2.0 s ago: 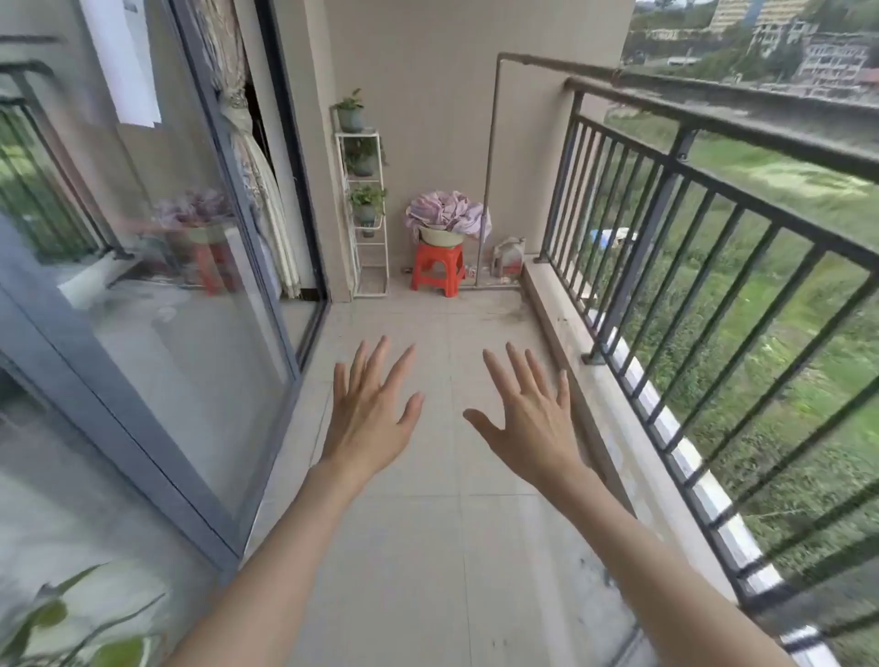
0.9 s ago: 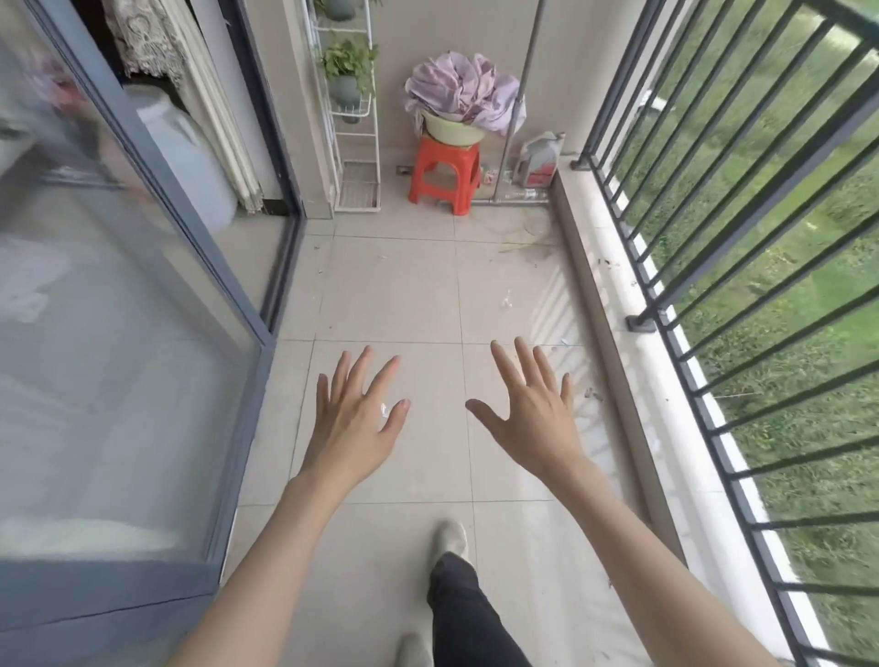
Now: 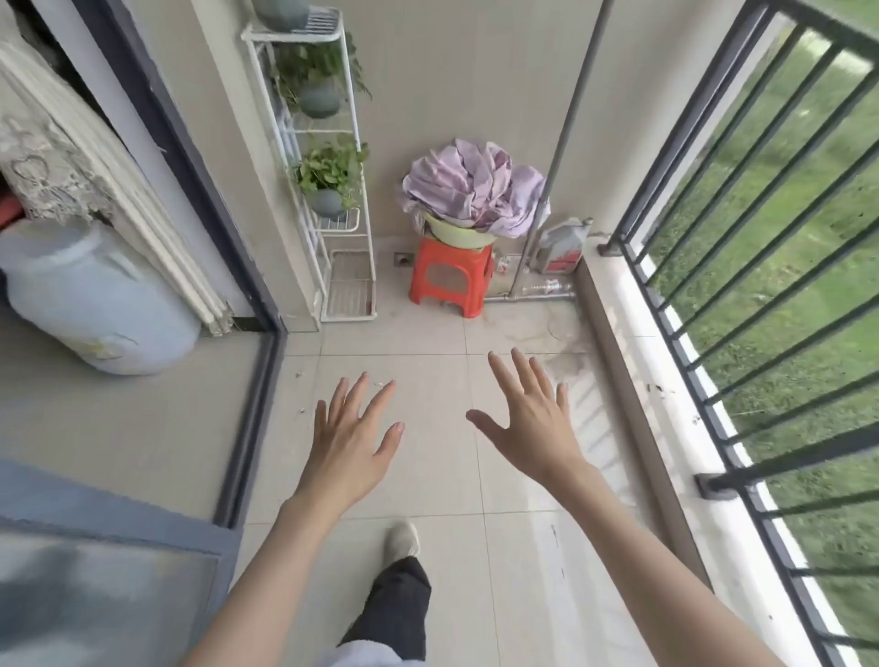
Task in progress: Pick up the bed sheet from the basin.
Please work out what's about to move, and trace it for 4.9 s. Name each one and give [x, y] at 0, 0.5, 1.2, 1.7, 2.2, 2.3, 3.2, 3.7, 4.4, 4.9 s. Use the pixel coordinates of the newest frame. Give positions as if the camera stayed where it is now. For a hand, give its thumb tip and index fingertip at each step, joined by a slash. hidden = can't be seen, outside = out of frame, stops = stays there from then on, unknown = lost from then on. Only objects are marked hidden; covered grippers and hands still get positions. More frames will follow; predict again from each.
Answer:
pink patterned bed sheet: [474, 187] [474, 187] [474, 187] [474, 187] [474, 182] [475, 181] [479, 169] [477, 161] [476, 141] [480, 131]
left hand: [395, 421]/[389, 377] [406, 245]/[403, 222] [449, 169]/[445, 159] [459, 181]/[457, 175] [478, 205]/[469, 200] [474, 196]/[470, 198] [475, 189]/[466, 181] [450, 143]/[450, 144] [463, 106]/[463, 111] [470, 89]/[469, 97]
right hand: [469, 407]/[494, 348] [460, 227]/[480, 193] [493, 155]/[510, 143] [490, 187]/[506, 194] [502, 212]/[500, 224] [501, 215]/[501, 222] [511, 167]/[508, 176] [495, 178]/[489, 183] [485, 131]/[463, 144] [471, 135]/[470, 135]

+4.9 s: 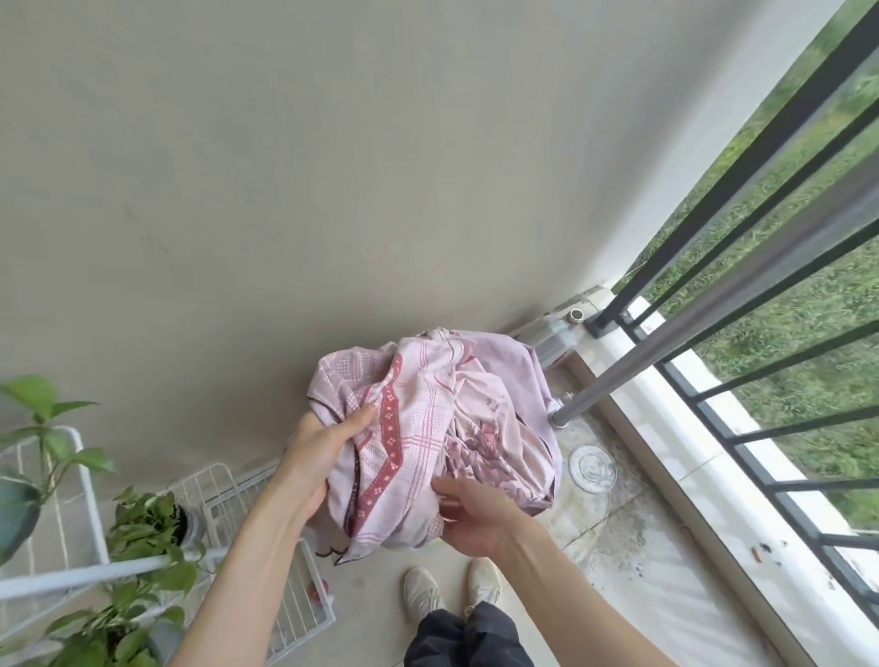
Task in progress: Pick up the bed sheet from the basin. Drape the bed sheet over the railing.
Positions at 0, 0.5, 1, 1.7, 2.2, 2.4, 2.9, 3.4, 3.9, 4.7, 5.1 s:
pink patterned bed sheet: [429, 433] [429, 424] [440, 343] outside hidden outside hidden hidden outside hidden hidden
left hand: [380, 412]/[378, 402] [387, 370]/[390, 364] [388, 112]/[402, 85] unknown
right hand: [422, 484]/[419, 486] [509, 384]/[480, 382] [638, 64]/[503, 121] unknown

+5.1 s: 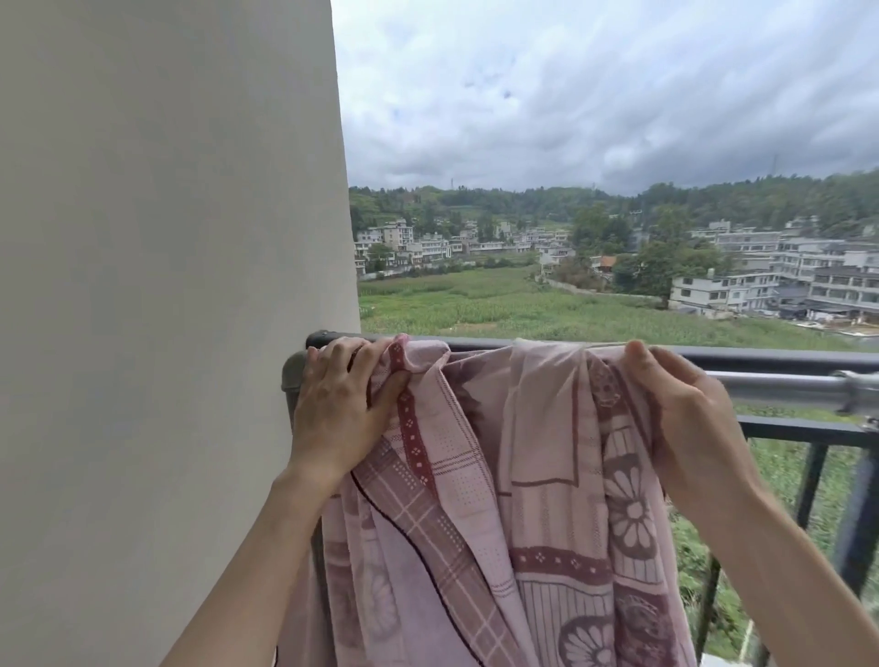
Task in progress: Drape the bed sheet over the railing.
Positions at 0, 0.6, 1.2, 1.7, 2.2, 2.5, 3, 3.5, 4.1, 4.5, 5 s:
pink patterned bed sheet: [494, 502] [465, 490] [450, 473] [446, 431] [438, 413] [437, 415] [475, 430] [516, 444] [571, 428] [582, 437] [615, 416]
left hand: [404, 369]/[389, 341] [445, 370]/[429, 359] [382, 354]/[373, 321] [305, 297]/[304, 293] [252, 296]/[254, 304] [291, 308]/[272, 290] [513, 339]/[513, 310] [581, 328]/[567, 305] [588, 322]/[570, 312] [594, 315]/[572, 319] [782, 328]/[762, 304]
right hand: [620, 340]/[594, 361] [592, 306]/[574, 324] [410, 357]/[425, 323] [477, 312]/[483, 343] [394, 324]/[411, 318] [407, 332]/[422, 310] [614, 341]/[621, 322] [629, 357]/[606, 380] [793, 247]/[786, 250] [836, 306]/[803, 325] outside

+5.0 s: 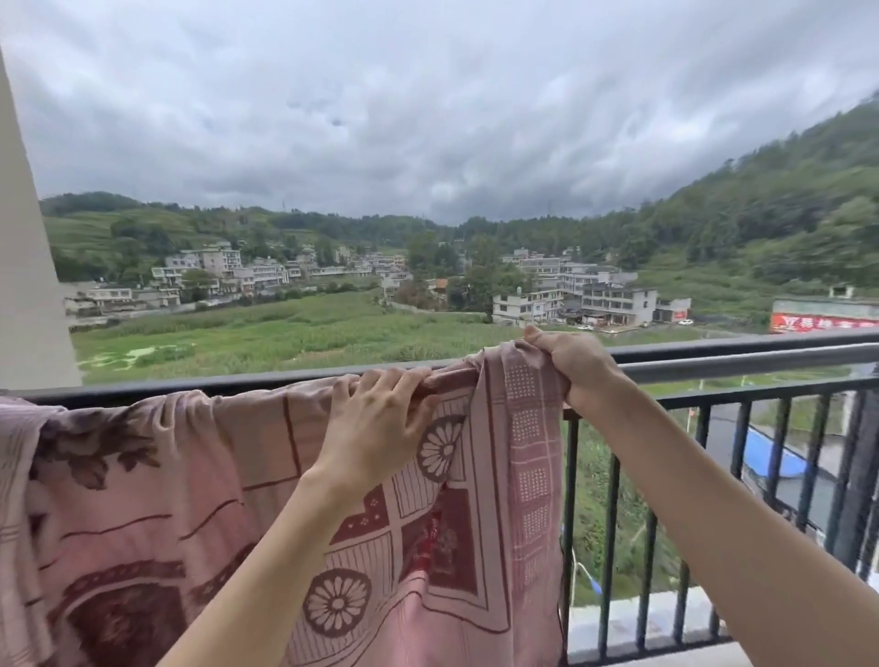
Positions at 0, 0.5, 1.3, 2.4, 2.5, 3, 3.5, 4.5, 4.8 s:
pink patterned bed sheet: [275, 523] [401, 511] [389, 572] [436, 561] [421, 559] [403, 597] [341, 586] [387, 582] [388, 600]
left hand: [436, 392]/[430, 365] [393, 378]/[403, 359] [516, 395]/[504, 365] [547, 386]/[521, 369] [592, 406]/[546, 369] [607, 552]/[566, 535] [486, 666]/[472, 642] [586, 651]/outside outside
right hand: [516, 330]/[515, 346] [635, 307]/[632, 320] [588, 338]/[578, 378] [655, 315]/[625, 356] [651, 354]/[627, 383] [629, 494]/[608, 503] [544, 552]/[529, 526] [614, 558]/[620, 594] [620, 572]/[631, 583]

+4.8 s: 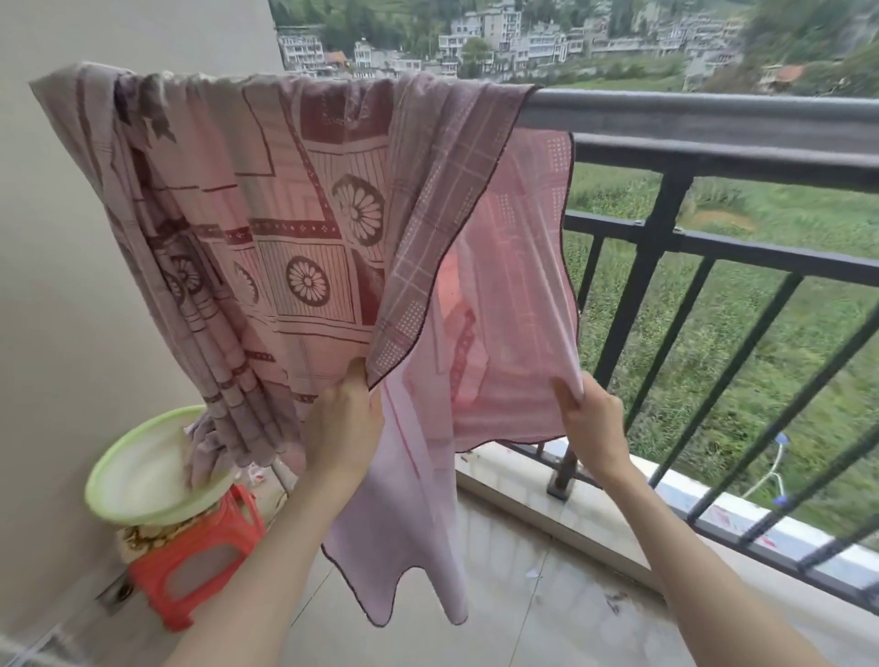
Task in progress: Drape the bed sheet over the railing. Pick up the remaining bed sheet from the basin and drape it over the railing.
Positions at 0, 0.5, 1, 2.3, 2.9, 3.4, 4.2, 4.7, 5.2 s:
pink patterned bed sheet: [330, 289] [325, 291] [325, 297] [270, 366] [297, 385] [314, 385] [354, 408] [418, 310] [418, 310]
left hand: [368, 385]/[362, 373] [392, 401]/[382, 395] [373, 552]/[364, 505] [160, 479]/[161, 469] [189, 416]/[196, 413] [189, 374]/[195, 363] [209, 399]/[208, 393] [165, 413]/[175, 406] [135, 420]/[151, 404]
right hand: [557, 380]/[564, 395] [567, 403]/[553, 442] [435, 536]/[437, 539] [191, 432]/[191, 424] [210, 403]/[214, 407] [210, 359]/[219, 352] [220, 406]/[224, 407] [178, 414]/[193, 406] [159, 421]/[181, 398]

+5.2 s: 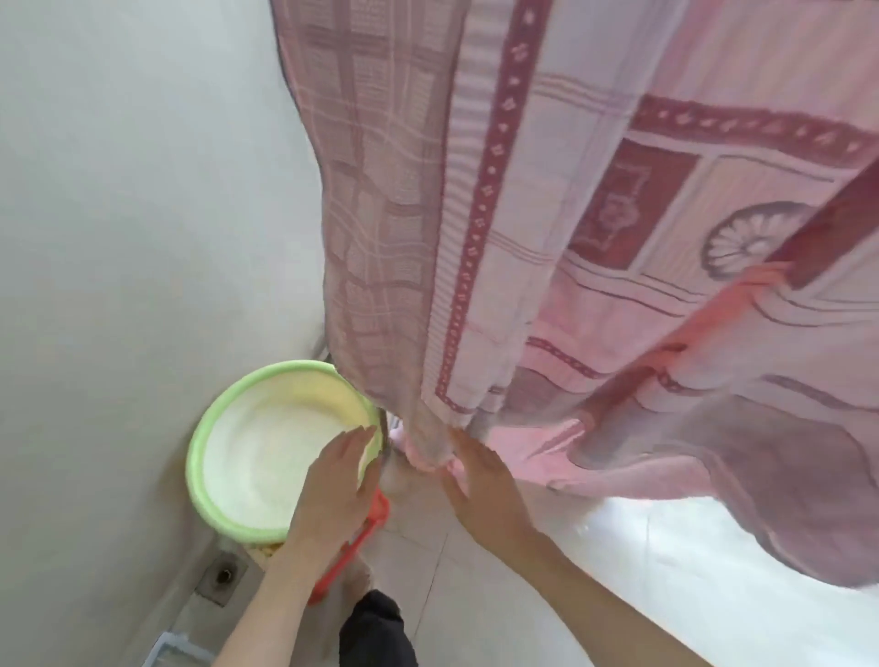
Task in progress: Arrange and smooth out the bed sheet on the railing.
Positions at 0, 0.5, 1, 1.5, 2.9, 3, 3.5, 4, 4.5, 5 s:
pink patterned bed sheet: [591, 248] [591, 248] [637, 199] [559, 218] outside outside outside outside outside outside
left hand: [376, 457]/[375, 423] outside outside unknown
right hand: [441, 461]/[444, 414] outside outside unknown

